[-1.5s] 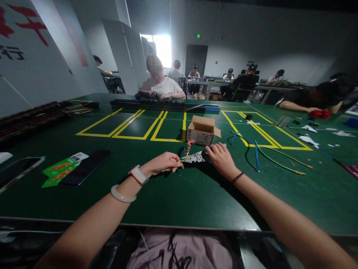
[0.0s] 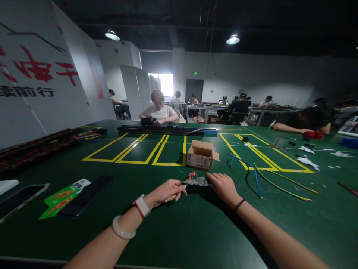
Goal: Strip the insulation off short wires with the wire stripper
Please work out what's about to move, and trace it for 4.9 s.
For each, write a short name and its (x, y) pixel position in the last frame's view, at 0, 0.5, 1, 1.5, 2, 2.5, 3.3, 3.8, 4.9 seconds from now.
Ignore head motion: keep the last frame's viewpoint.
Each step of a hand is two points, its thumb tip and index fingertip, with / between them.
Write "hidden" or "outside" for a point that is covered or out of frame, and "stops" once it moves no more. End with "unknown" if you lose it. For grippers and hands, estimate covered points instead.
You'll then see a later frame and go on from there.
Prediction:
metal wire stripper: (204, 182) (205, 180) (205, 182) (202, 182) (204, 183) (205, 182) (212, 173) (209, 176) (206, 179)
left hand: (188, 187)/(186, 194) (189, 188)/(187, 194) (189, 191)/(185, 196) (187, 192)/(182, 197) (188, 194)/(183, 198) (188, 191)/(186, 197) (182, 182)/(182, 183) (183, 184)/(186, 184) (186, 187)/(187, 189)
right hand: (214, 182)/(207, 176) (214, 180)/(207, 172) (213, 179)/(208, 173) (210, 178)/(206, 173) (211, 181)/(208, 179) (212, 179)/(207, 174) (219, 177)/(214, 167) (217, 181)/(211, 165) (213, 177)/(209, 170)

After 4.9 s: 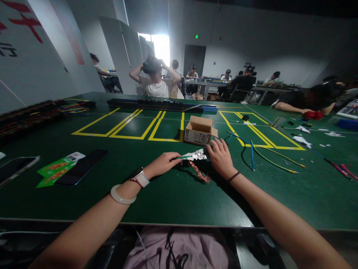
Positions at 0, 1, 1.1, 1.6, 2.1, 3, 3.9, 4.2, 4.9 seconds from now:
metal wire stripper: (202, 154) (205, 158) (204, 156) (205, 155) (207, 150) (205, 152) (209, 149) (211, 149) (205, 153)
right hand: (210, 151)/(207, 146) (211, 158)/(208, 156) (212, 156)/(207, 153) (212, 154)/(205, 147) (216, 150)/(210, 143) (216, 149)/(210, 142) (220, 149)/(213, 138) (221, 149)/(215, 137) (214, 149)/(208, 144)

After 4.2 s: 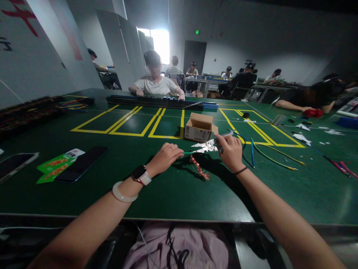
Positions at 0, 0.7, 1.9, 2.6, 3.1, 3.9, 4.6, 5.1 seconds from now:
metal wire stripper: (211, 146) (205, 151) (207, 153) (206, 150) (206, 151) (205, 141) (203, 147) (203, 149)
right hand: (222, 146)/(215, 134) (214, 147)/(208, 141) (212, 150)/(211, 148) (216, 148)/(210, 143) (216, 149)/(208, 144) (217, 139)/(211, 131) (215, 144)/(208, 137) (213, 145)/(207, 140)

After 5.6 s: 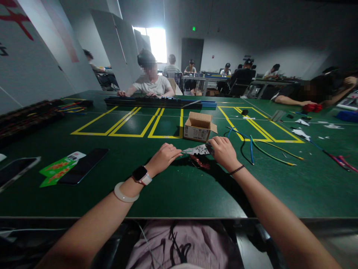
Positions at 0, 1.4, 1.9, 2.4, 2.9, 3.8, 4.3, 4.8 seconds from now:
yellow-green wire with bare copper end: (185, 152) (186, 157) (187, 155) (187, 154) (187, 155) (187, 158) stops
left hand: (181, 155)/(182, 153) (185, 160)/(187, 164) (182, 158)/(184, 156) (182, 158)/(184, 158) (182, 159)/(184, 160) (184, 161)/(185, 162) (183, 162)/(186, 162) (183, 161)/(186, 159)
right hand: (211, 147)/(208, 144) (216, 145)/(209, 140) (212, 147)/(208, 141) (211, 145)/(209, 138) (213, 144)/(207, 137) (216, 142)/(208, 136) (214, 143)/(209, 137) (213, 145)/(209, 141)

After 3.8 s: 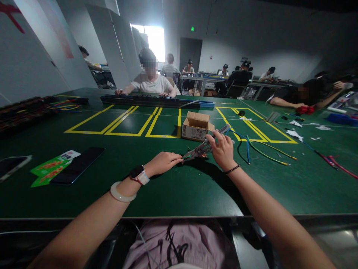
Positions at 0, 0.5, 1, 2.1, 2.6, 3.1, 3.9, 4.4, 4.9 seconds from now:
right hand: (213, 142)/(205, 136) (211, 143)/(206, 137) (211, 145)/(207, 141) (210, 149)/(205, 144) (209, 148)/(202, 142) (208, 147)/(202, 138) (209, 145)/(205, 138) (209, 146)/(204, 141) (207, 145)/(202, 139)

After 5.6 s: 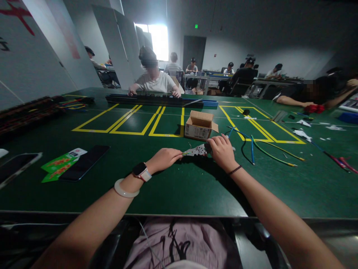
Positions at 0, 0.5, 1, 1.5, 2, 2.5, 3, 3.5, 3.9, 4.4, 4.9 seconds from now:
left hand: (182, 157)/(182, 158) (181, 156)/(183, 154) (183, 157)/(184, 155) (187, 160)/(186, 166) (184, 158)/(182, 163) (182, 157)/(181, 161) (181, 156)/(182, 157) (180, 152)/(179, 153) (180, 152)/(180, 152) (179, 152)/(180, 152) (181, 153)/(182, 154)
right hand: (211, 145)/(207, 141) (209, 150)/(208, 149) (210, 150)/(207, 147) (214, 146)/(208, 141) (214, 147)/(207, 140) (212, 149)/(207, 143) (209, 148)/(208, 145) (205, 154)/(204, 146) (207, 153)/(206, 145) (209, 154)/(207, 151) (210, 151)/(207, 143)

